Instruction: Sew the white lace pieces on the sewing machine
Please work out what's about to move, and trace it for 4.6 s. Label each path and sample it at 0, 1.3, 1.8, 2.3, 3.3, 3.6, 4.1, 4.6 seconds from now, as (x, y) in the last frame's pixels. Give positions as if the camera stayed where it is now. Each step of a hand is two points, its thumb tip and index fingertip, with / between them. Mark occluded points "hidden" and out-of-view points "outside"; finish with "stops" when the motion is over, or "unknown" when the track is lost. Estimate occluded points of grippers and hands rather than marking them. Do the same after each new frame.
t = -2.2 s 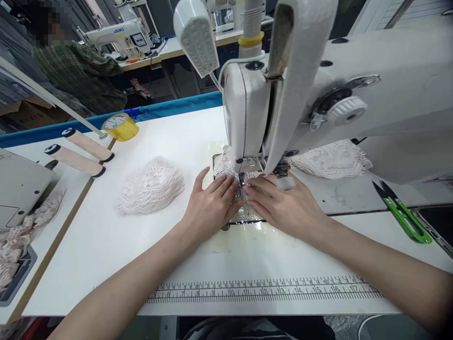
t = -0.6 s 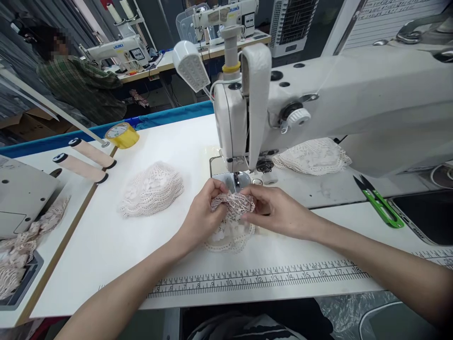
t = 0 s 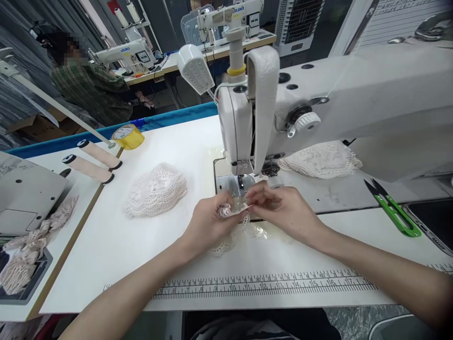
white lace piece: (231, 221) (233, 220) (236, 223) (236, 226) (234, 220) (221, 209) (227, 202) (226, 194)
left hand: (239, 211)/(230, 215) (240, 215)/(225, 225) (237, 215)/(246, 210) (237, 216)/(246, 212) (242, 214)/(235, 190) (247, 221)/(252, 209) (246, 213)/(249, 198) (249, 211)/(249, 195)
right hand: (249, 207)/(246, 200) (255, 213)/(248, 216) (258, 215)/(256, 221) (258, 223)/(258, 231) (249, 198)/(250, 204) (248, 193)/(250, 198) (262, 197)/(249, 193) (261, 196)/(251, 189)

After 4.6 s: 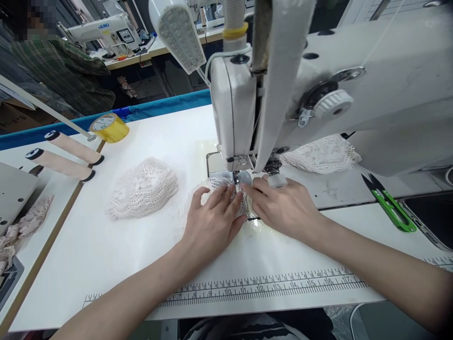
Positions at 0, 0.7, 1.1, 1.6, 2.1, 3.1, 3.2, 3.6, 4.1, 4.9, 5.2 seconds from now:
white lace piece: (221, 192) (219, 191) (219, 189) (227, 188) (228, 185) (219, 178) (218, 177) (218, 182) (216, 174) (213, 170) (232, 201)
left hand: (245, 210)/(245, 193) (244, 207)/(244, 190) (236, 220)/(237, 209) (214, 190)/(226, 191) (234, 190)/(232, 204) (233, 199)/(243, 192) (235, 202)/(243, 191) (238, 211)/(244, 200) (236, 205)/(244, 193) (220, 190)/(227, 178) (223, 196)/(229, 188)
right hand: (258, 193)/(247, 185) (258, 189)/(247, 181) (256, 199)/(242, 197) (246, 193)/(241, 194) (246, 187)/(245, 189) (254, 187)/(248, 193) (251, 189)/(246, 192) (248, 199)/(244, 197) (247, 196)/(241, 190) (243, 204)/(229, 194) (248, 202)/(240, 200)

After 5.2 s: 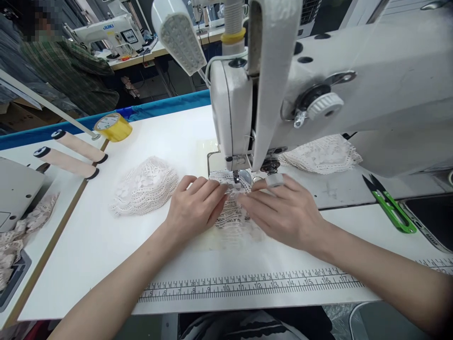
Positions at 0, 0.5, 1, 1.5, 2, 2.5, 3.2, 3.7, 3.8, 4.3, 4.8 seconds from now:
white lace piece: (231, 200) (249, 187) (250, 190) (252, 189) (252, 188) (257, 180) (256, 177) (256, 176) (256, 176) (254, 174) (247, 177)
left hand: (223, 195)/(228, 187) (222, 195)/(236, 188) (227, 200)/(242, 189) (229, 203)/(241, 191) (231, 203)/(242, 192) (231, 207)/(242, 201) (230, 204)/(242, 195) (228, 203)/(239, 195) (227, 202)/(236, 193) (227, 197)/(234, 185) (227, 194)/(234, 179)
right hand: (246, 201)/(238, 199) (244, 204)/(250, 205) (247, 198)/(247, 187) (242, 197)/(243, 183) (246, 195)/(244, 185) (258, 200)/(247, 205) (259, 194)/(246, 197) (260, 196)/(245, 200) (259, 195)/(244, 197) (259, 194)/(241, 190) (257, 187)/(249, 184)

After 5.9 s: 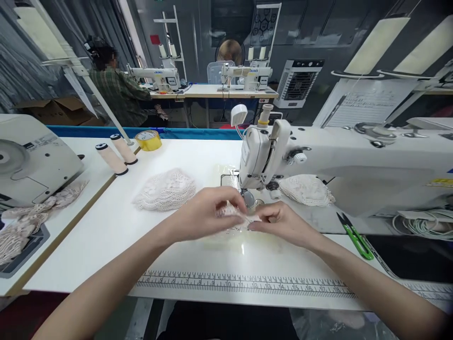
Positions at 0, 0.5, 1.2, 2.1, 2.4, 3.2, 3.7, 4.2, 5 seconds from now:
white lace piece: (239, 218) (214, 252) (172, 186) (165, 188) stops
white lace piece: (306, 189) (306, 189) (306, 189) (290, 184) (276, 197) (251, 247) (248, 242) (249, 245) (251, 250)
left hand: (243, 225)/(245, 221) (200, 264)/(206, 251) (161, 170)/(163, 172) (242, 214)/(248, 210) (234, 205)/(231, 211) (242, 217)/(237, 211) (234, 214)/(237, 221) (238, 219)/(240, 222) (239, 223)/(237, 221)
right hand: (248, 225)/(252, 231) (220, 238)/(209, 248) (189, 180)/(182, 170) (301, 190)/(304, 195) (277, 209)/(275, 212) (247, 215)/(247, 218) (253, 219)/(248, 218) (253, 223)/(244, 221) (249, 213)/(245, 216)

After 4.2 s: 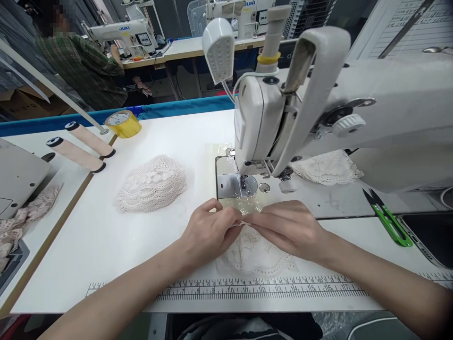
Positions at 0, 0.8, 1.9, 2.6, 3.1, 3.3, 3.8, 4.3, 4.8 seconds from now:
white lace piece: (253, 247) (259, 249) (255, 227) (260, 216) (260, 213) (259, 211) (259, 212) (258, 206) (258, 200)
left hand: (237, 218)/(239, 224) (240, 218)/(237, 216) (247, 220)/(250, 205) (248, 214)/(249, 196) (249, 210)/(250, 193) (249, 211)/(250, 193) (248, 210)/(250, 193) (247, 215)/(248, 198) (239, 213)/(238, 217)
right hand: (257, 224)/(244, 223) (251, 207)/(247, 210) (254, 199)/(248, 197) (255, 196)/(254, 187) (258, 194)/(257, 191) (259, 193)/(256, 191) (260, 194)/(256, 188) (260, 205)/(258, 201) (268, 208)/(265, 212)

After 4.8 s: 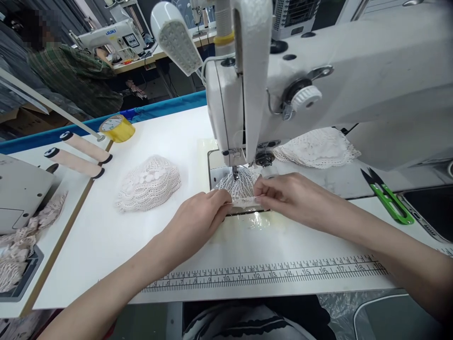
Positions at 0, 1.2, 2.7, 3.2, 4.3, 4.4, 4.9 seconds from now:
white lace piece: (239, 189) (239, 191) (238, 188) (235, 181) (226, 164) stops
left hand: (229, 205)/(229, 208) (233, 209)/(242, 199) (232, 203)/(243, 194) (233, 202)/(242, 190) (235, 199)/(240, 185) (236, 198)/(239, 183) (236, 197)/(237, 181)
right hand: (258, 197)/(256, 201) (257, 197)/(245, 200) (251, 191)/(243, 193) (250, 187)/(243, 187) (246, 187)/(243, 181) (246, 186)/(243, 180) (245, 185)/(246, 182)

